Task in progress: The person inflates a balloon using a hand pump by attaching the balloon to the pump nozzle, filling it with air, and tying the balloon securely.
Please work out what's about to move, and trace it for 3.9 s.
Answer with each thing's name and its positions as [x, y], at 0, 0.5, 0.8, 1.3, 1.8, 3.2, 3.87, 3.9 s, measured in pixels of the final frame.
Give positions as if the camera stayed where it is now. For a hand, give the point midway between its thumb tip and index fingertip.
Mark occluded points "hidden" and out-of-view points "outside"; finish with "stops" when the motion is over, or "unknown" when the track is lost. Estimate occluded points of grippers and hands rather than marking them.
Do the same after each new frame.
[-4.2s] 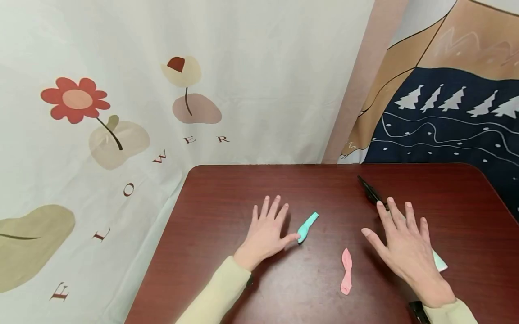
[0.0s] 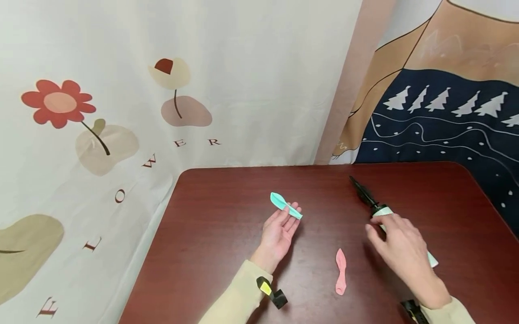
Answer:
turquoise balloon: [282, 202] [275, 201] [273, 201] [269, 196] [267, 195] [267, 186] [276, 174] [276, 174]
mint green and black hand pump: [391, 219] [388, 224] [385, 224] [360, 242] [344, 250] [319, 240] [315, 230] [315, 230]
left hand: [283, 205] [274, 203] [272, 202] [268, 197] [267, 196] [273, 193] stops
right hand: [364, 225] [390, 233] [390, 232] [358, 247] [341, 260] [317, 248] [311, 237] [312, 237]

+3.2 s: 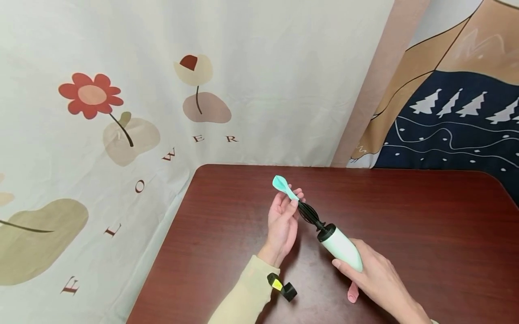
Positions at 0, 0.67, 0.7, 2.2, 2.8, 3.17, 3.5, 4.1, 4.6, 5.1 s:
turquoise balloon: [283, 185] [293, 174] [293, 174] [289, 179] [293, 179] [291, 175] [284, 175] [257, 165] [239, 165] [260, 163]
mint green and black hand pump: [338, 244] [333, 233] [333, 233] [330, 236] [332, 236] [332, 235] [325, 235] [318, 243] [318, 245] [314, 238]
left hand: [289, 193] [292, 192] [292, 192] [285, 193] [287, 194] [291, 185] [289, 188] [268, 183] [248, 177] [270, 182]
right hand: [332, 251] [326, 240] [327, 240] [324, 243] [327, 243] [326, 242] [318, 243] [316, 254] [320, 262] [313, 253]

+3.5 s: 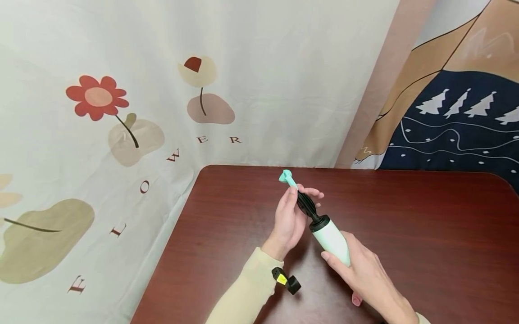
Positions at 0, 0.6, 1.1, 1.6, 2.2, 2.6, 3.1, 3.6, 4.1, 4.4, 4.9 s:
turquoise balloon: [287, 176] [260, 166] [242, 166] [264, 164] [266, 160] [241, 160] [241, 165] [254, 170] [240, 168] [225, 164] [242, 168]
mint green and black hand pump: [328, 237] [322, 245] [321, 247] [318, 239] [313, 231] [319, 247] [318, 241] [308, 228] [302, 232] [315, 249] [313, 243]
left hand: [293, 189] [272, 184] [252, 178] [273, 183] [276, 182] [251, 176] [256, 181] [270, 189] [252, 183] [237, 179] [255, 186]
right hand: [322, 245] [319, 256] [324, 264] [316, 254] [309, 245] [322, 263] [322, 262] [309, 244] [306, 250] [323, 271] [315, 261]

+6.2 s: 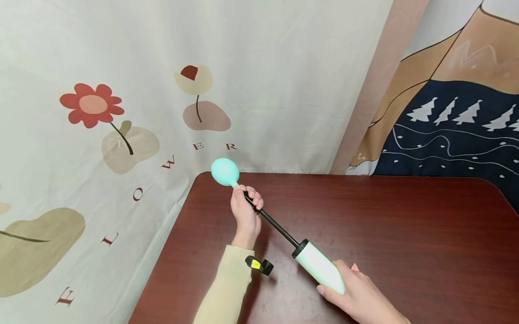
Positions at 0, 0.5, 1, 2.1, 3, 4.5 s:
turquoise balloon: [225, 172] [254, 179] [243, 176] [268, 162] [242, 164] [244, 164]
mint green and black hand pump: [310, 257] [303, 242] [302, 243] [311, 235] [310, 247] [305, 243]
left hand: [236, 188] [265, 199] [256, 193] [278, 187] [257, 185] [257, 185]
right hand: [316, 280] [302, 258] [303, 258] [307, 253] [311, 265] [307, 261]

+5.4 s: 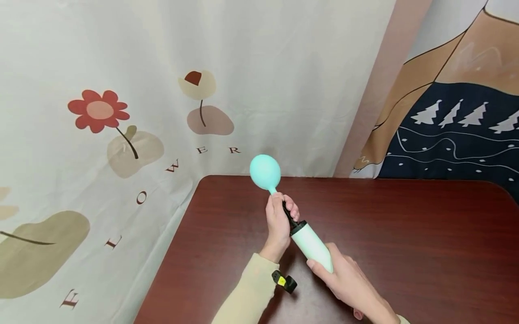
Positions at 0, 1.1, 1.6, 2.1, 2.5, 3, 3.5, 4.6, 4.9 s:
turquoise balloon: [265, 172] [249, 176] [255, 175] [236, 174] [238, 175] [258, 181] [236, 176] [252, 174] [243, 170]
mint green and black hand pump: [310, 244] [316, 258] [306, 246] [312, 260] [318, 265] [307, 247] [314, 263] [315, 251] [328, 264]
left hand: [274, 197] [265, 197] [269, 198] [249, 193] [251, 195] [273, 203] [248, 195] [267, 195] [256, 189]
right hand: [306, 258] [320, 278] [307, 263] [320, 283] [324, 289] [308, 264] [321, 285] [317, 269] [336, 286]

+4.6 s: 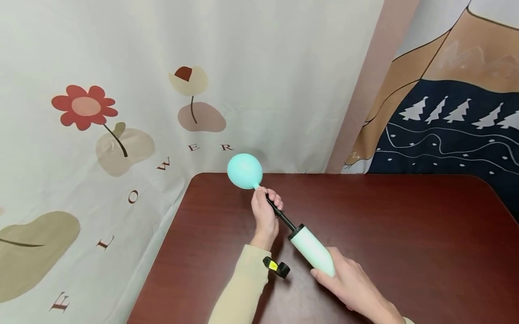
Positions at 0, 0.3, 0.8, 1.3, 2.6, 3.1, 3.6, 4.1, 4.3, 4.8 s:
turquoise balloon: [245, 171] [235, 167] [258, 171] [243, 167] [244, 166] [226, 164] [252, 168] [245, 164] [233, 163] [224, 164]
mint green and black hand pump: [308, 246] [320, 259] [317, 248] [304, 241] [303, 240] [316, 258] [310, 243] [305, 238] [308, 245] [314, 255]
left hand: [259, 192] [249, 187] [274, 196] [260, 191] [261, 191] [247, 186] [269, 194] [263, 190] [252, 186] [244, 187]
right hand: [310, 263] [328, 279] [317, 265] [304, 259] [304, 257] [322, 278] [308, 256] [305, 253] [311, 264] [321, 274]

